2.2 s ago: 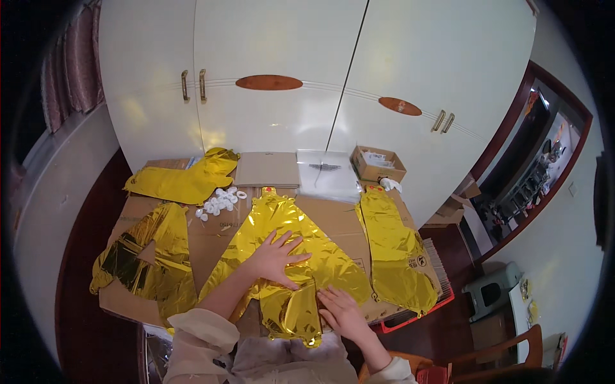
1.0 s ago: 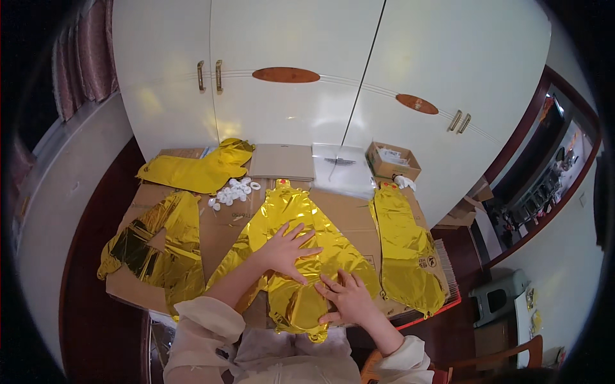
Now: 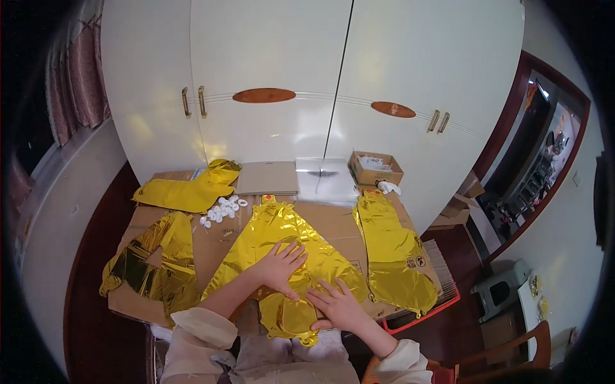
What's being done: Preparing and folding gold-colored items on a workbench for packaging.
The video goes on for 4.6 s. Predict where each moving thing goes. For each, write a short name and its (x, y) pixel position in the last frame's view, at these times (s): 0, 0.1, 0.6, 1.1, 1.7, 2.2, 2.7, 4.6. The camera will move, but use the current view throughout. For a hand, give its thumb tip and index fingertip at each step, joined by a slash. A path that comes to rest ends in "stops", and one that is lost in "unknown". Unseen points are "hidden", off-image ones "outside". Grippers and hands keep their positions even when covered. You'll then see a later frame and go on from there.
right hand: (313, 329)/(310, 295) (313, 329)/(310, 296) (317, 329)/(311, 311) (312, 308)/(309, 296) (316, 295)/(316, 270) (318, 299)/(322, 274) (342, 289)/(356, 271) (315, 289)/(307, 274)

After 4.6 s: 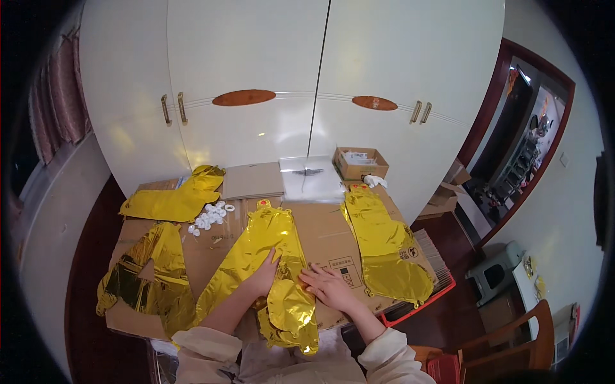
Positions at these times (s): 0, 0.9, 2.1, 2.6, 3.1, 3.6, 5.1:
left hand: (291, 282)/(295, 262) (290, 270)/(290, 252) (289, 287)/(295, 266) (291, 272)/(290, 255) (276, 247)/(289, 253) (278, 253)/(287, 249) (295, 228)/(291, 214)
right hand: (311, 289)/(302, 275) (305, 286)/(308, 263) (309, 284)/(304, 270) (315, 283)/(309, 266) (305, 286)/(305, 267) stops

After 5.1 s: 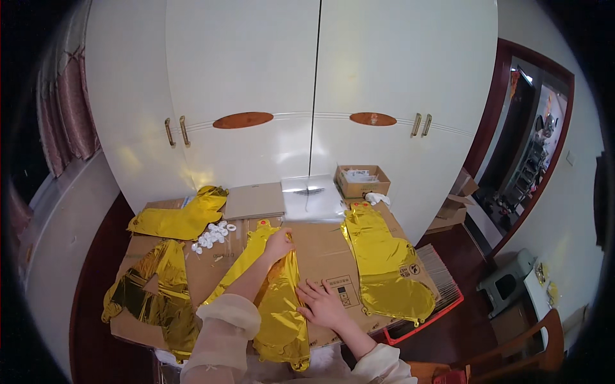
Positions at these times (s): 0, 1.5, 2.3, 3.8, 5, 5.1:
left hand: (295, 246)/(291, 233) (297, 284)/(293, 240) unknown
right hand: (299, 308)/(299, 289) (304, 316)/(300, 302) (309, 289)/(308, 285) (307, 320)/(303, 302) (275, 314)/(268, 301) (265, 313)/(256, 300)

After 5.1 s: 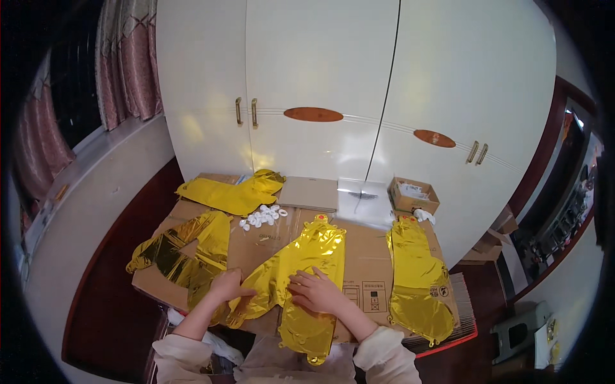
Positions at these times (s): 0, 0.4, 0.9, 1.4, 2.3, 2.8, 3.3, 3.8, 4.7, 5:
gold foil balloon: (309, 286) (313, 285) (321, 288) stops
left hand: (255, 295)/(240, 282) (268, 292)/(263, 284) (316, 294)/(306, 289) (311, 291)/(310, 282) (302, 267)/(304, 248) (305, 269)/(306, 248) (306, 275)/(308, 249) (305, 289)/(308, 261) (293, 315)/(305, 267) (301, 303)/(305, 266)
right hand: (295, 300)/(291, 286) (296, 299)/(293, 284) (317, 282)/(316, 274) (327, 287)/(329, 280) (333, 293)/(331, 290) stops

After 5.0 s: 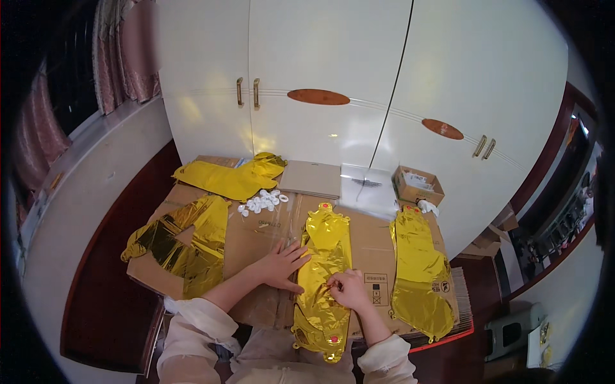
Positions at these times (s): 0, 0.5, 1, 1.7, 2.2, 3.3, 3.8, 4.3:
left hand: (301, 293)/(306, 254) (304, 270)/(304, 234) (298, 274)/(303, 231) (300, 275)/(304, 232) (299, 280)/(304, 244) (302, 275)/(305, 234) unknown
right hand: (332, 288)/(331, 284) (333, 289)/(331, 284) (323, 292)/(317, 278) (310, 308)/(297, 297) (308, 309)/(295, 299) (311, 316)/(298, 308) (335, 314)/(342, 291) (343, 331)/(350, 317)

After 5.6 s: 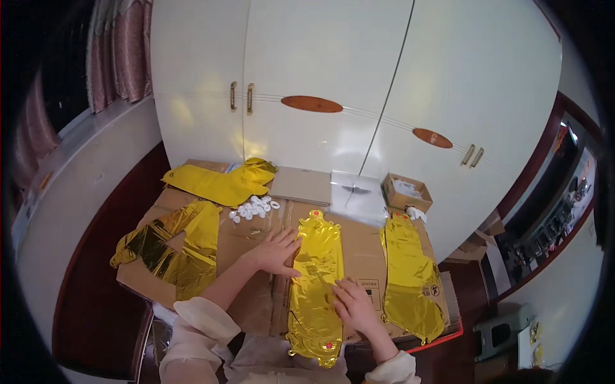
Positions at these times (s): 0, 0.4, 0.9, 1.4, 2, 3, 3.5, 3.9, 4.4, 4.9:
left hand: (296, 273)/(297, 238) (262, 216)/(256, 212) (272, 190)/(269, 188) (297, 198)/(293, 187) (316, 202)/(311, 200) (309, 203)/(317, 196) (307, 203)/(319, 200) (307, 203)/(320, 200) (307, 202)/(315, 201) (306, 201)/(309, 193)
right hand: (337, 304)/(334, 288) (337, 272)/(333, 265) (341, 270)/(338, 263) (337, 270)/(336, 264) stops

